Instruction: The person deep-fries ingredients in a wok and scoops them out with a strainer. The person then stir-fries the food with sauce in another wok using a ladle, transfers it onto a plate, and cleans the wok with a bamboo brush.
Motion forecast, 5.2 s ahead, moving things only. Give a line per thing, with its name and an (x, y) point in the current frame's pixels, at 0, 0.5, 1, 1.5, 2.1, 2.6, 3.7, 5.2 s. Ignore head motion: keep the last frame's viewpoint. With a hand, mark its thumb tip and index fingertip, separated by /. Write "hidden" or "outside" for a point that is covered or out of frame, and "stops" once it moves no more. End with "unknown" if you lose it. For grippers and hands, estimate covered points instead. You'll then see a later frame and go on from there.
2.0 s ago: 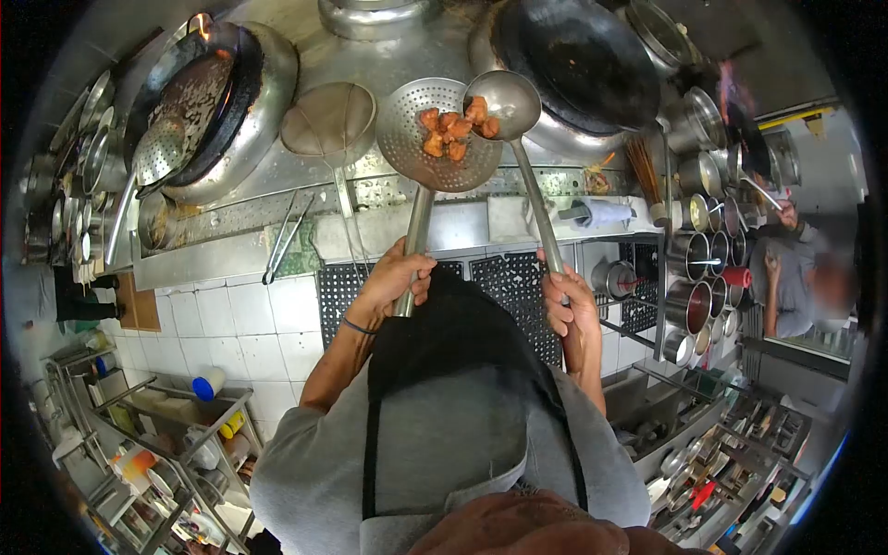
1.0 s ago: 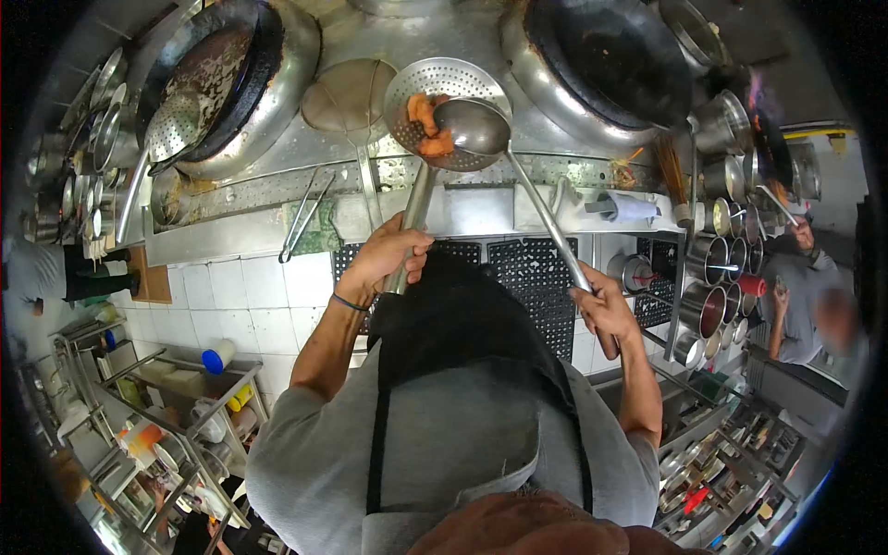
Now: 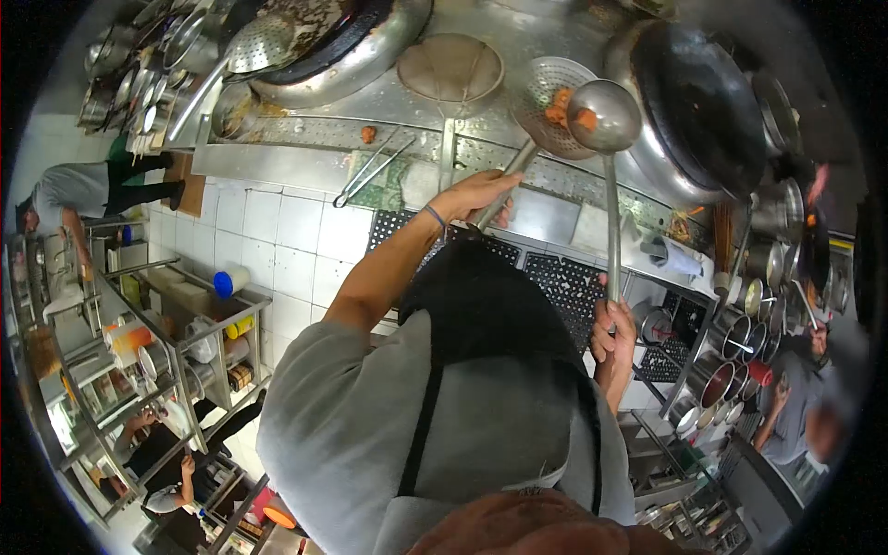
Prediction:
steel ladle with brown wooden handle: (612, 208) (624, 222) (617, 215) (699, 289) (798, 332) (793, 303) (659, 240) (749, 310)
left hand: (518, 180)/(516, 190) (375, 124)/(365, 124) (609, 120)/(612, 96) (506, 170)/(498, 159) (534, 192)/(525, 187) (547, 156)/(542, 151) (583, 129)/(581, 118) (544, 129)/(537, 109)
right hand: (614, 301)/(605, 277) (610, 308)/(604, 284) (611, 307)/(601, 283) (681, 378)/(674, 346) (786, 343)/(782, 349) (757, 329)/(770, 324) (628, 306)/(645, 289) (710, 342)/(724, 332)

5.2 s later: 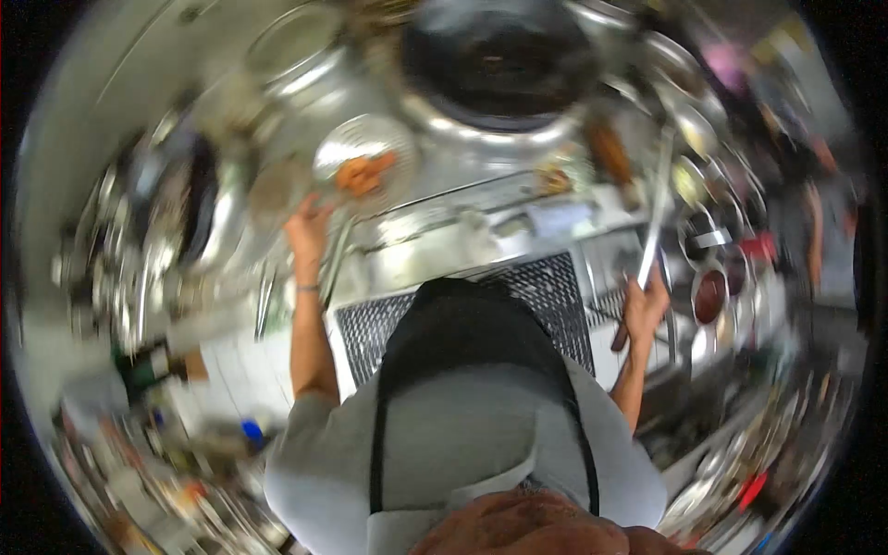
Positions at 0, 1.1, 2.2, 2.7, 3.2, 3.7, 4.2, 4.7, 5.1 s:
perforated steel strainer: (362, 173) (362, 173) (362, 173) (367, 175) (352, 181) (418, 79) (451, 31) (365, 164) (365, 164)
steel ladle with brown wooden handle: (658, 208) (284, 218) (290, 226) stops
fried meat pieces: (365, 173) (365, 173) (365, 173) (366, 176) (360, 183) (417, 84) (485, 56) (510, 62) (510, 62)
left hand: (328, 208)/(317, 196) (271, 337)/(292, 335) (338, 304)/(350, 310) (385, 257)/(396, 267) (388, 266)/(374, 282) (399, 287)/(404, 225) (450, 133)/(445, 135) (373, 259)/(359, 273) (386, 266)/(383, 279)
right hand: (632, 275)/(645, 252) (297, 269)/(290, 236) (391, 274)/(397, 235) (410, 330)/(404, 309) (504, 359)/(502, 335) (529, 357)/(529, 343) (523, 358)/(524, 349) (497, 363)/(493, 361) (520, 370)/(517, 367)

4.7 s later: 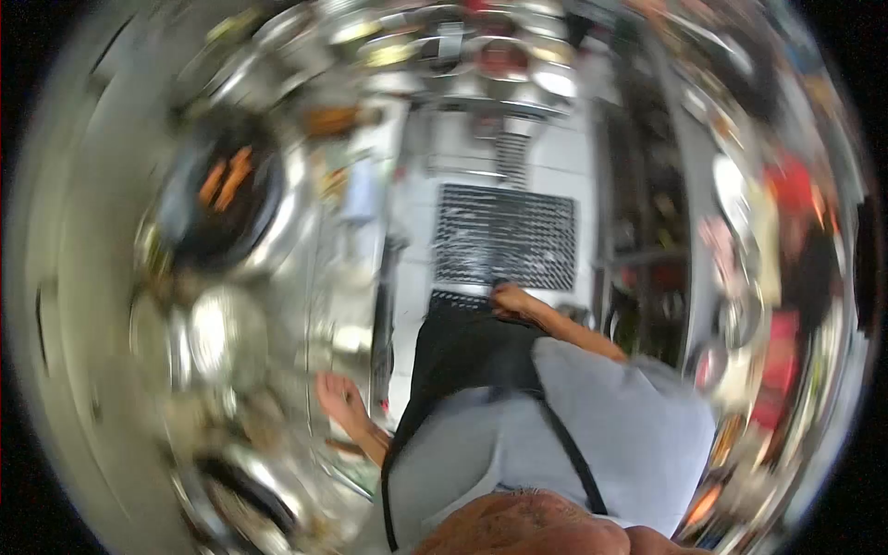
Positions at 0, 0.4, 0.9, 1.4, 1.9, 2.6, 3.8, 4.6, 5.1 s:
small steel bowl: (749, 257) (749, 257) (749, 257) (759, 251) (615, 178) (182, 140) (750, 212) (764, 217) hidden
left hand: (319, 374)/(327, 391) (336, 365)/(348, 373) (433, 240)/(399, 227) (524, 220)/(508, 201) (528, 214)/(528, 214) (175, 162)/(164, 149) (622, 214)/(612, 197) (681, 303)/(697, 256) (348, 251)/(387, 195)
right hand: (491, 298)/(488, 302) (504, 280)/(500, 281) (647, 231)/(644, 225) (740, 250)/(742, 255) (592, 231)/(594, 225) (508, 238)/(501, 219) (709, 235)/(701, 234) (540, 173)/(533, 169) (399, 110)/(384, 101)

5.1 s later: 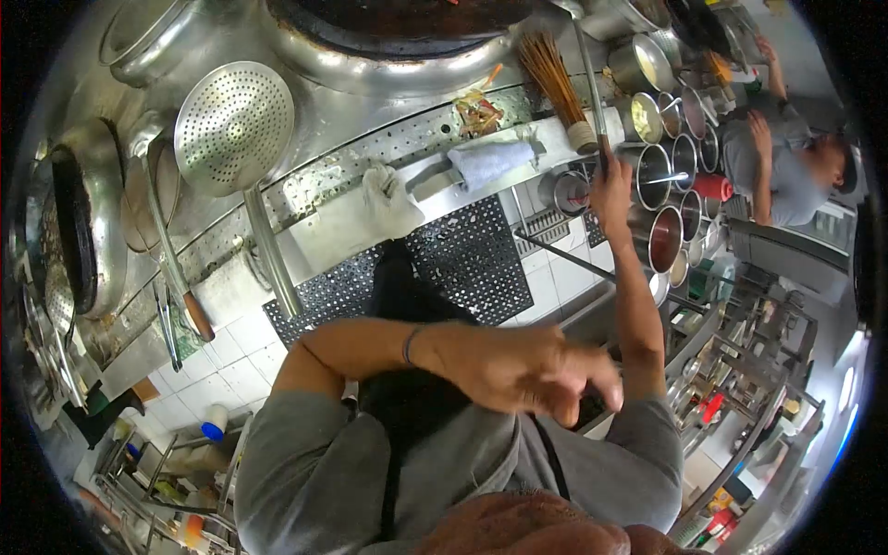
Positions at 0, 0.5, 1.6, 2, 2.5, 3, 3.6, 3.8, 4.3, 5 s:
steel ladle with dark handle: (592, 90) (589, 75) (714, 105) (738, 204) (714, 233) (722, 236) (725, 237) (716, 263) (690, 319) (701, 336)
left hand: (560, 431)/(615, 400) (425, 291)/(425, 260) (506, 200)/(496, 193) (645, 204)/(634, 202) (668, 124)/(662, 122) (665, 121)/(660, 119) (623, 15)/(613, 2) outside (589, 64)/(577, 24) (468, 139)/(467, 104)
right hand: (600, 170)/(606, 151) (590, 159)/(609, 131) (674, 169)/(673, 162) (685, 257)/(684, 254) (665, 278)/(663, 275) (671, 276)/(671, 274) (666, 279)/(664, 274) (664, 297)/(659, 291) (645, 348)/(642, 342) (676, 358)/(669, 349)

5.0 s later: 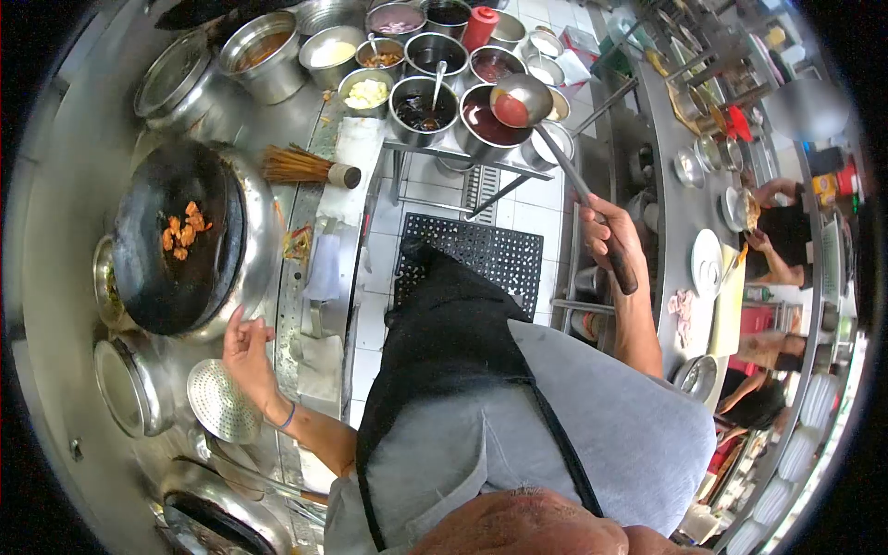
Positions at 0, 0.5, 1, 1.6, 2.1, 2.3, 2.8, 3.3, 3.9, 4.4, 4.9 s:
steel ladle with dark handle: (565, 166) (465, 96) (204, 172) (224, 179) (198, 173) (177, 203) (204, 205) (230, 203) (182, 196) (180, 226) (123, 396)
fried meat pieces: (183, 230) (183, 230) (183, 230) (179, 238) (168, 235) (170, 237) (180, 261) (180, 254) (172, 246) (179, 245) (179, 245)
white cloth: (310, 355) (310, 355) (310, 355) (310, 355) (310, 355) (310, 355) (231, 275) hidden hidden hidden (314, 356)
left hand: (261, 322)/(244, 307) (404, 297)/(402, 296) (385, 232)/(382, 238) (394, 219)/(382, 215) (406, 323)/(396, 327) (388, 328)/(379, 329) (224, 290)/(219, 289) (221, 248)/(231, 262) (236, 258)/(246, 264) (243, 377)/(223, 378) (327, 441)/(312, 452)
right hand: (592, 196)/(578, 198) (559, 155)/(523, 149) (253, 183)/(246, 177) (299, 152)/(272, 148) (243, 170)/(231, 159) (213, 203)/(205, 191) (283, 155)/(248, 155) (296, 161)/(265, 158) (244, 166)/(222, 155) (241, 212)/(232, 205) (138, 396)/(140, 393)

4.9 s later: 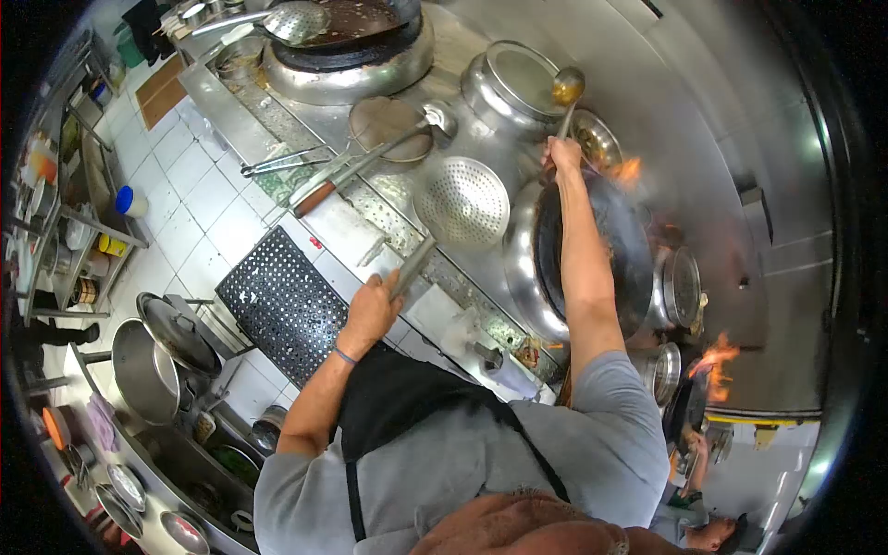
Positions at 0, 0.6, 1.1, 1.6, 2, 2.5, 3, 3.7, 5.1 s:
perforated steel strainer: (455, 211) (451, 238) (454, 235) (466, 220) (469, 217) stops
steel ladle with dark handle: (566, 125) (571, 104) (563, 122) (552, 122) (572, 145) (575, 251) (647, 455) (625, 468) (609, 461)
left hand: (398, 301)/(394, 273) (377, 314)/(375, 287) (379, 310)/(377, 284) (395, 295)/(395, 271) (397, 281)/(400, 257) (476, 279)/(490, 247) (574, 416)/(581, 410) (613, 417)/(624, 419) (546, 354)/(562, 329)
right hand: (552, 137)/(551, 142) (560, 128)/(560, 132) (580, 134)/(572, 135) (552, 133)/(547, 135) (572, 167)/(572, 170) (561, 322)/(572, 299) (607, 476)/(620, 470) (594, 488)/(608, 483) (583, 474)/(595, 472)

